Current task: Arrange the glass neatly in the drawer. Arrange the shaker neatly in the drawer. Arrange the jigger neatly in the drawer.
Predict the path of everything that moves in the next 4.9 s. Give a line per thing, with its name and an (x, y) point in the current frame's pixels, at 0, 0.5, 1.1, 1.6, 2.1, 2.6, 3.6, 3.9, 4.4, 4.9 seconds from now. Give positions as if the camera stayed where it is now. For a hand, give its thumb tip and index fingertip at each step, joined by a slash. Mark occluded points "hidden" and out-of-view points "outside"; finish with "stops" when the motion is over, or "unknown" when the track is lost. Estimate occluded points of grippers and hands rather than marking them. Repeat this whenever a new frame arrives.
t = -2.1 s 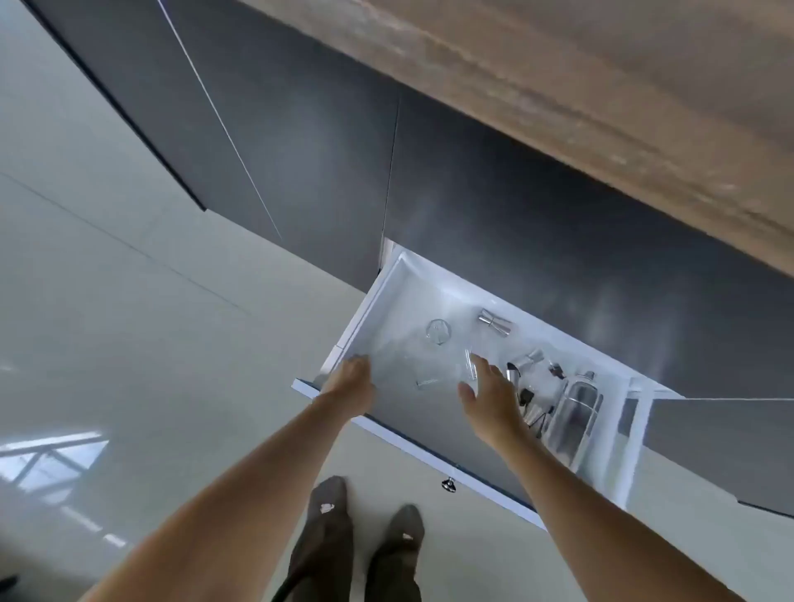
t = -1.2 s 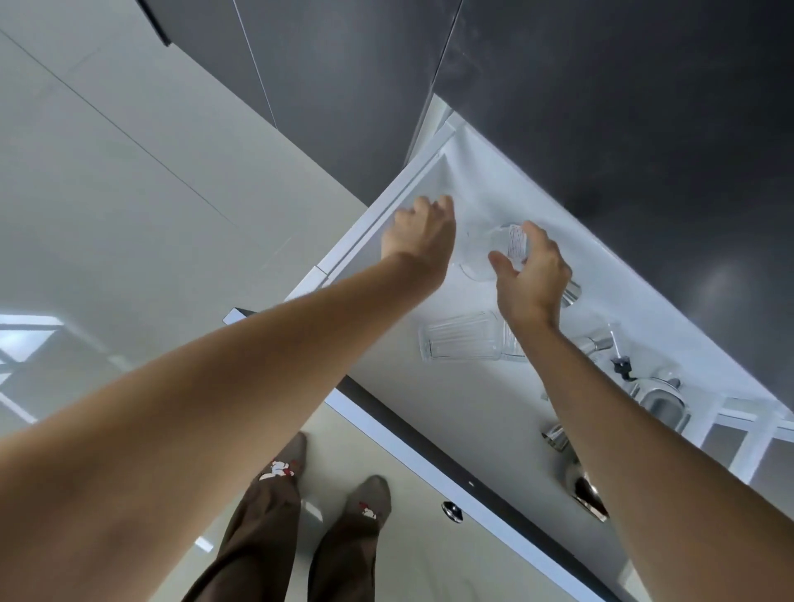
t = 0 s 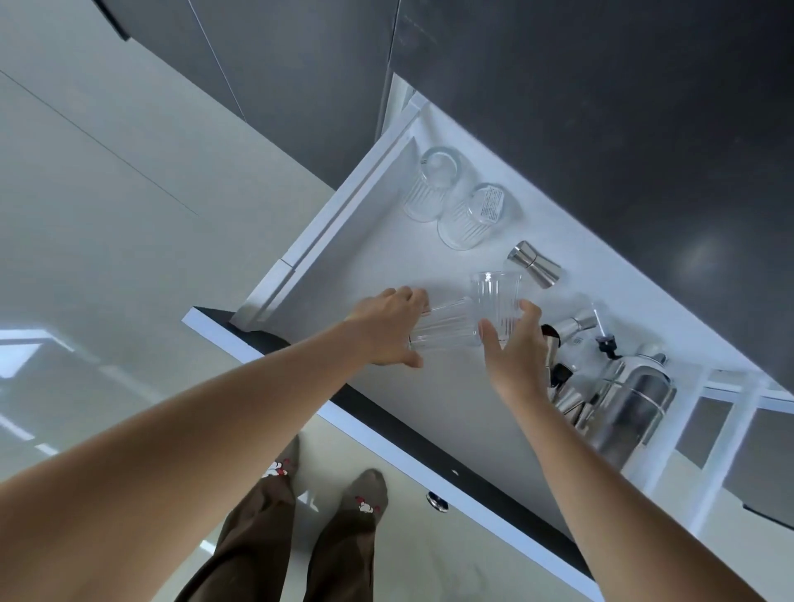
ribbed clear glass: (442, 325) (416, 279) (416, 230) (418, 224) (402, 221) stops
ribbed clear glass: (498, 304) (484, 296) (439, 260) (447, 253) stops
steel cocktail shaker: (628, 412) (628, 412) (628, 412) (628, 412) (630, 430) (639, 442) (380, 360) (361, 361) (385, 295) (385, 295)
steel jigger: (572, 326) (572, 326) (572, 326) (572, 326) (572, 326) (572, 326) (572, 326) (572, 326) (574, 326) (554, 332)
left hand: (427, 365)/(422, 306) (402, 300)/(387, 251) (406, 240)/(398, 197) (409, 243)/(413, 181) (577, 460)/(565, 472) (623, 499)/(605, 502) (378, 321)/(342, 332) (366, 321)/(350, 318) (517, 285)/(540, 252) (514, 281)/(513, 264)
right hand: (487, 319)/(516, 302) (479, 324)/(505, 290) (439, 273)/(455, 231) (449, 283)/(480, 239) (650, 399)/(691, 394) (641, 386)/(676, 363) (429, 361)/(445, 389) (405, 362)/(416, 386) (615, 331)/(599, 323) (589, 329)/(573, 318)

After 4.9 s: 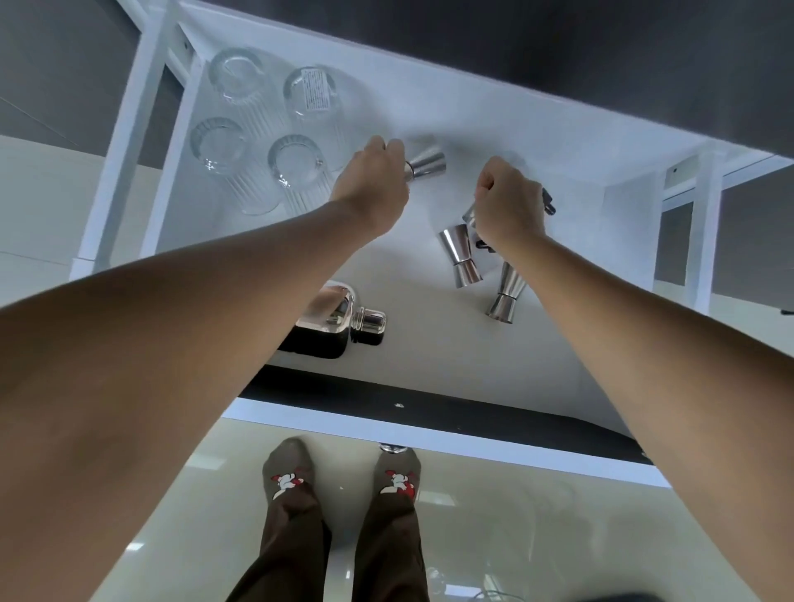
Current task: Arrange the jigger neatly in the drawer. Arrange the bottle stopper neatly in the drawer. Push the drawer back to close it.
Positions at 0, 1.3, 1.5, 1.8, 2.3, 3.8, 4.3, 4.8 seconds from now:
steel jigger: (421, 165) (405, 138) stops
steel jigger: (473, 213) (463, 155) stops
steel jigger: (462, 256) (427, 302) (449, 281) (405, 186) (397, 188) (412, 184) stops
steel jigger: (507, 293) (512, 288) (506, 284) (487, 244) (453, 209) (469, 205) stops
clear dropper bottle with black cap: (547, 201) (547, 201) (547, 201) (547, 201) (547, 201) (615, 221) (612, 188) (612, 188)
clear dropper bottle with black cap: (506, 235) (506, 235) (506, 235) (506, 235) (506, 235) (558, 200) (567, 188) (567, 188)
white drawer with dark front: (409, 261) (409, 261) (409, 261) (409, 261) (409, 261) (409, 261) (409, 261) (432, 278)
left hand: (399, 176)/(393, 158) (411, 283)/(428, 272) (429, 272)/(446, 260) (421, 209)/(409, 190) (404, 207)/(393, 189) (544, 218)/(542, 198) (543, 243)/(540, 180) (377, 414)/(297, 336)
right hand: (503, 189)/(483, 187) (494, 287)/(526, 313) (494, 294)/(503, 307) (489, 242)/(496, 237) (448, 217)/(460, 197) (599, 228)/(609, 218) (580, 243)/(616, 211) (538, 449)/(542, 436)

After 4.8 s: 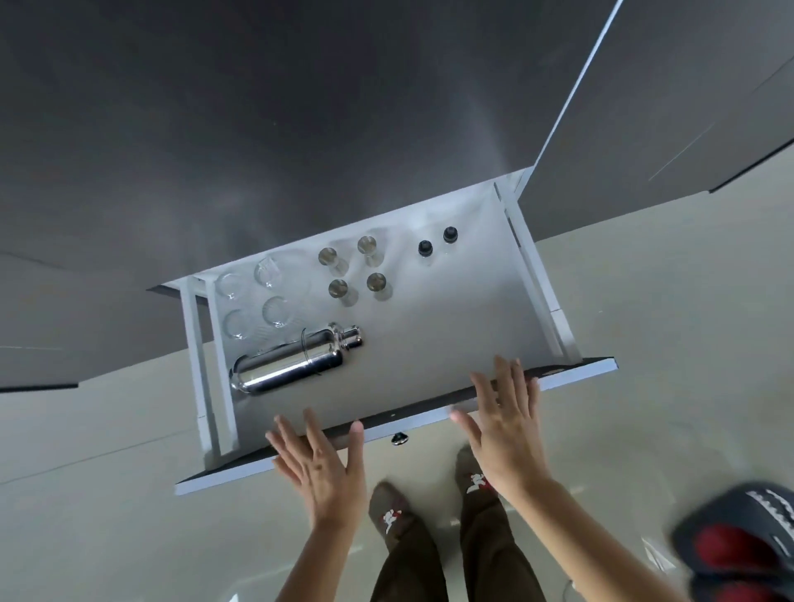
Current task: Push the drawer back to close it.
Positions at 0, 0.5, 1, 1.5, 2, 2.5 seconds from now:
white drawer with dark front: (385, 329) (374, 312) (364, 279) (354, 250) (350, 243) (347, 239)
left hand: (357, 426)/(311, 407) (338, 404)/(278, 383) (322, 314)/(235, 361) (302, 281)/(229, 300) (289, 277)/(223, 270) (275, 280)/(223, 264)
right hand: (460, 403)/(479, 394) (429, 373)/(477, 334) (408, 297)/(494, 277) (404, 245)/(462, 224) (403, 249)/(437, 201) (415, 251)/(437, 199)

